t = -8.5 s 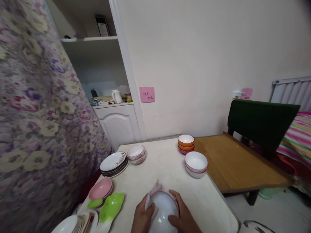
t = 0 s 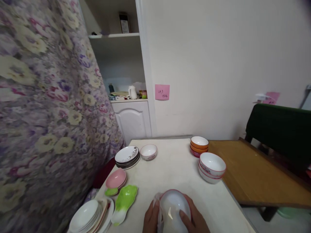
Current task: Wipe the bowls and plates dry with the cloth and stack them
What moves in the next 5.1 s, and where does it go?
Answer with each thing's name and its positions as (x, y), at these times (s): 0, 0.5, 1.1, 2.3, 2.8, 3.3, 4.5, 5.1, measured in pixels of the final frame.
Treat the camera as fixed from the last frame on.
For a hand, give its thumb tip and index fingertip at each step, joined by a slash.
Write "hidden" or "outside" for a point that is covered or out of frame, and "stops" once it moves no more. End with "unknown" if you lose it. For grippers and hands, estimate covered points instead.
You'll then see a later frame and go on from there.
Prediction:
white wiping cloth: (158, 208) (159, 205) (181, 221) (184, 217) (188, 216) (188, 213) (182, 209) (185, 214)
white bowl with pink rim: (174, 211) (178, 213) (175, 208) (174, 202) (178, 200) (178, 200) (179, 197) (179, 200)
left hand: (161, 210)/(160, 200) (157, 197)/(156, 192) outside/(185, 229) (182, 224)/(184, 210) (187, 224)/(188, 213) (188, 222)/(190, 212) (187, 219)/(187, 206) outside/(188, 217)
right hand: (181, 211)/(182, 196) (186, 201)/(182, 200) (184, 201)/(182, 201) (185, 200)/(183, 193) (187, 197)/(185, 192) (188, 196)/(184, 196) (188, 194)/(185, 195) (191, 191)/(187, 196)

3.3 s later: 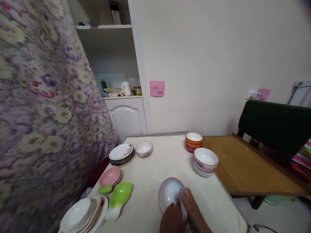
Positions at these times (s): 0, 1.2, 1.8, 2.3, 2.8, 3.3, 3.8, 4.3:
white wiping cloth: (182, 207) (176, 203) (178, 208) (151, 193) (162, 208) (158, 206) (158, 205) hidden
white bowl with pink rim: (172, 195) (173, 192) (173, 195) (180, 190) (172, 201) stops
left hand: (181, 216)/(183, 206) (180, 213)/(180, 200) (183, 227)/(182, 211) (149, 197)/(156, 192) (166, 199)/(164, 194) (163, 198)/(160, 192) (163, 200)/(159, 193) unknown
right hand: (181, 190)/(178, 191) (181, 189)/(179, 190) (184, 186)/(181, 191) (190, 184)/(187, 185) (182, 195)/(182, 187) (179, 212)/(179, 185) (180, 216)/(178, 186) (183, 219)/(178, 189)

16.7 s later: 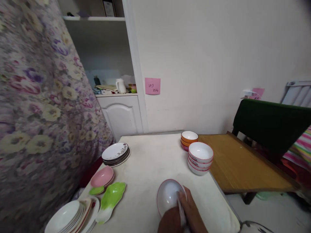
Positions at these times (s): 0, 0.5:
left hand: (179, 220)/(181, 209) (182, 225)/(181, 202)

